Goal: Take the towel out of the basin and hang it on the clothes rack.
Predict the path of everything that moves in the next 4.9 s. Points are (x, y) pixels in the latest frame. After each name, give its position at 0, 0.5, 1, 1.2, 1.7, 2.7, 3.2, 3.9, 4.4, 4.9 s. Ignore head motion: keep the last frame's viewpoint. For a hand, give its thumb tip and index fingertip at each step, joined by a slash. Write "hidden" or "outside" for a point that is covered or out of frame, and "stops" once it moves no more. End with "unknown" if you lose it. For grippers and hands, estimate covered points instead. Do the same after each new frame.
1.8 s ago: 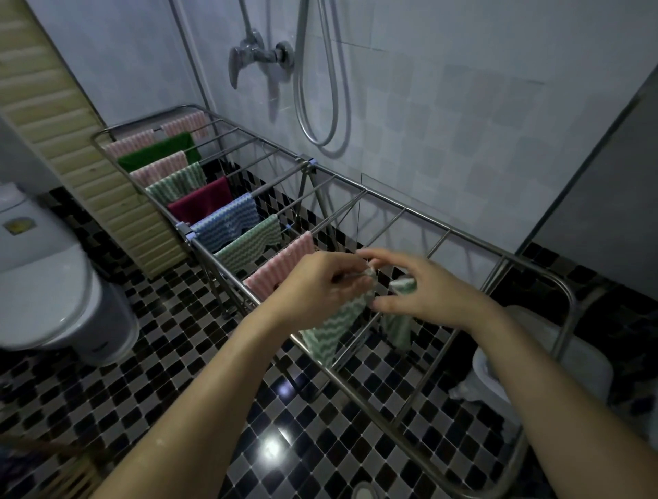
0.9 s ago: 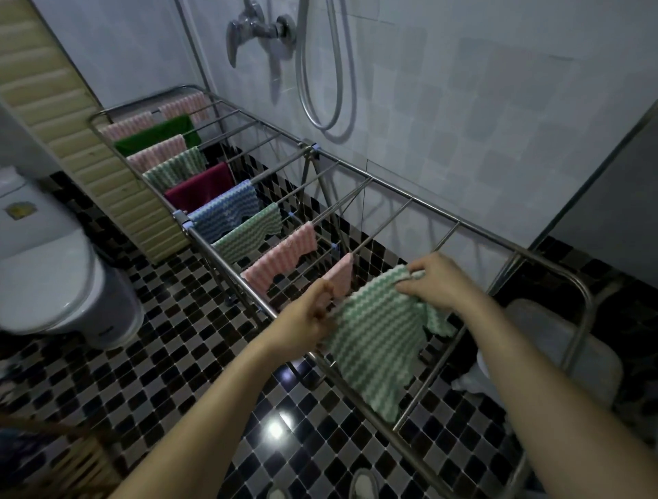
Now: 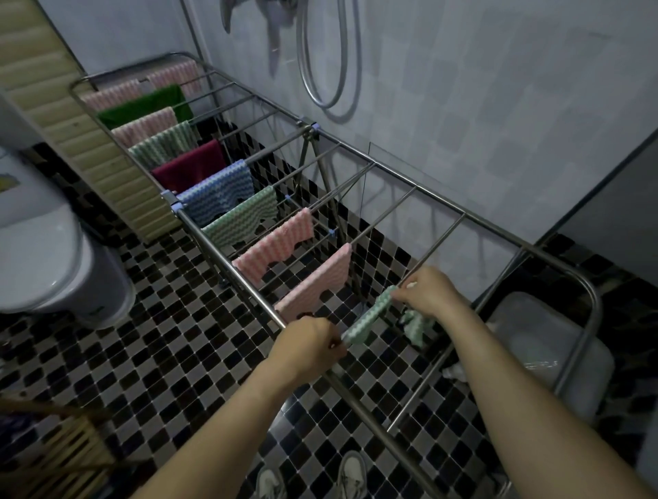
green and white zigzag towel: (368, 318) (347, 352) (347, 352) (347, 352) (347, 352) (347, 352) (347, 352) (347, 352) (356, 336) (355, 371)
green and white zigzag towel: (415, 325) (409, 310) (413, 324) (398, 324) (425, 356) (422, 376) (438, 387) (445, 375) (408, 419) (408, 419)
left hand: (347, 341)/(338, 343) (377, 309)/(380, 302) (380, 284)/(385, 294) (388, 277)/(396, 286) (411, 272)/(425, 285) (370, 369)/(397, 365) (388, 362)/(394, 352) (411, 401)/(439, 361) (341, 344)/(338, 344) (310, 328)/(317, 325)
right hand: (390, 291)/(398, 295) (412, 261)/(405, 271) (424, 285)/(408, 267) (423, 311)/(406, 279) (422, 324)/(414, 310) (430, 321)/(430, 320) (457, 315)/(456, 308) (459, 336)/(451, 336) (366, 320)/(361, 315) (346, 299)/(343, 295)

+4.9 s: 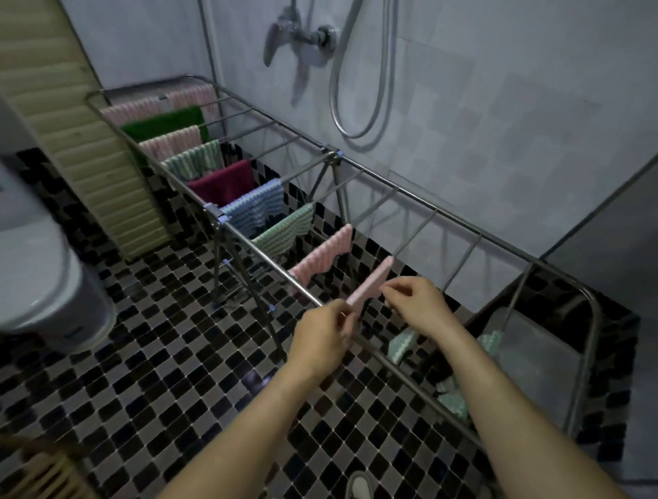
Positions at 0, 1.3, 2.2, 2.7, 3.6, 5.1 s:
left hand: (355, 312)/(360, 310) outside outside outside outside outside
right hand: (381, 285)/(375, 283) outside outside outside outside outside

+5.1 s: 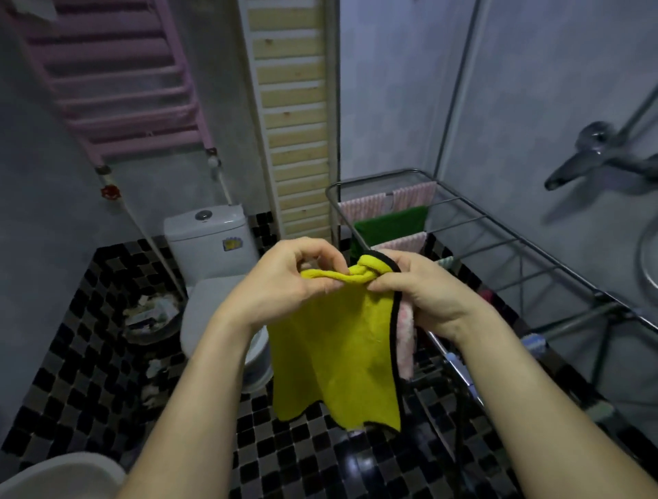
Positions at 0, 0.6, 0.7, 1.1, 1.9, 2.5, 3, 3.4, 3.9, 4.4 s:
yellow and black towel: (337, 345) (324, 324) (342, 307) (416, 213) (503, 227) (491, 247) (489, 237) (459, 235) (476, 258) (474, 265)
pink and white zigzag towel: (405, 337) (406, 300) (412, 283) (508, 215) (568, 221) (545, 247) (534, 248) (501, 232) (527, 259) (517, 260)
left hand: (344, 285)/(346, 272) (342, 277)/(332, 281) (338, 275)/(326, 276) (372, 198)/(351, 209) (489, 194)/(478, 196) (476, 238)/(464, 239) (470, 216)/(463, 220) (434, 219)/(426, 217) (452, 259)/(451, 256) (449, 257)/(444, 254)
right hand: (367, 293)/(351, 278) (373, 242)/(377, 249) (381, 218)/(382, 220) (500, 135)/(512, 161) (578, 182)/(574, 193) (545, 215)/(543, 226) (546, 207)/(538, 222) (493, 200)/(502, 202) (512, 243)/(521, 250) (515, 238)/(510, 238)

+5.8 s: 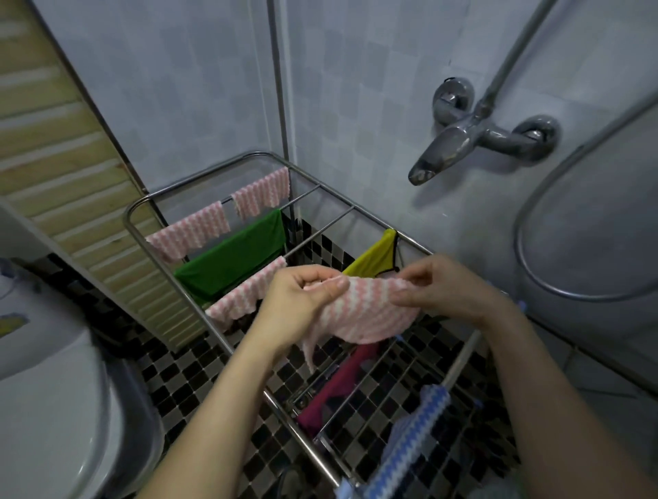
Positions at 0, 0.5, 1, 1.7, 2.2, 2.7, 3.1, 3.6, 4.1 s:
pink and white zigzag towel: (360, 309) (346, 300) (331, 227) (329, 257) (336, 248) (325, 250) (335, 231) stops
left hand: (346, 281)/(349, 282) (310, 268)/(309, 271) (295, 220)/(299, 220) (293, 234)/(294, 236) (302, 237)/(302, 234) (296, 243)/(298, 238) (241, 295)/(236, 287) (218, 303)/(220, 297) (183, 327)/(179, 312)
right hand: (386, 300)/(385, 295) (385, 248)/(379, 246) (355, 192)/(352, 198) (341, 208)/(345, 208) (351, 203)/(352, 205) (326, 227)/(322, 224) (280, 264)/(263, 251) (288, 263)/(280, 263) (230, 275)/(223, 267)

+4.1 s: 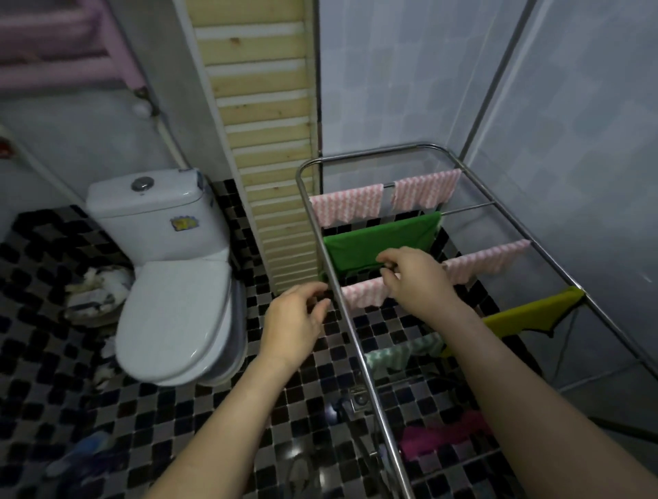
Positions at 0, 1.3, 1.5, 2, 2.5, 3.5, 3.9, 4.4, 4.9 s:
green and white zigzag towel: hidden outside outside outside outside hidden hidden hidden (13, 445)
pink and white zigzag towel: hidden outside outside outside outside outside outside outside (273, 340)
left hand: (329, 299)/(328, 282) outside outside outside outside outside unknown
right hand: (384, 267)/(378, 255) outside outside outside outside outside outside outside (271, 314)/(239, 267)

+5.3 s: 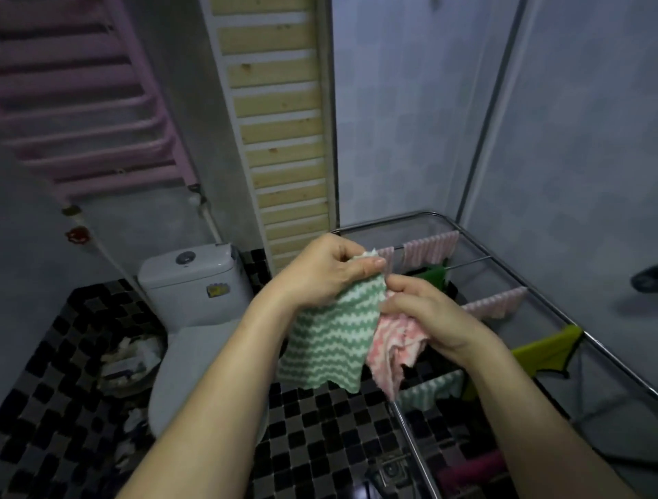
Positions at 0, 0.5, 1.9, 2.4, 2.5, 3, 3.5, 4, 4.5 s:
green and white zigzag towel: (334, 334) (383, 248) (463, 259) (457, 270) (455, 265) (455, 266) (466, 265) stops
pink and white zigzag towel: (396, 348) (439, 291) (506, 273) (495, 275) (493, 281) (479, 282) (475, 263) (467, 274) (477, 286)
left hand: (386, 260)/(357, 287) (380, 251)/(375, 253) (448, 256)/(452, 258) (428, 258)/(427, 254) (438, 264)/(434, 262) (437, 270)/(440, 262) (446, 248)/(453, 249) (456, 257)/(466, 267) (456, 257)/(461, 260)
right hand: (371, 310)/(353, 296) (406, 256)/(424, 270) (505, 251)/(503, 249) (487, 247)/(492, 258) (482, 255)/(490, 267) (480, 259)/(482, 267) (479, 247)/(476, 252) (473, 271)/(473, 254) (527, 274)/(502, 279)

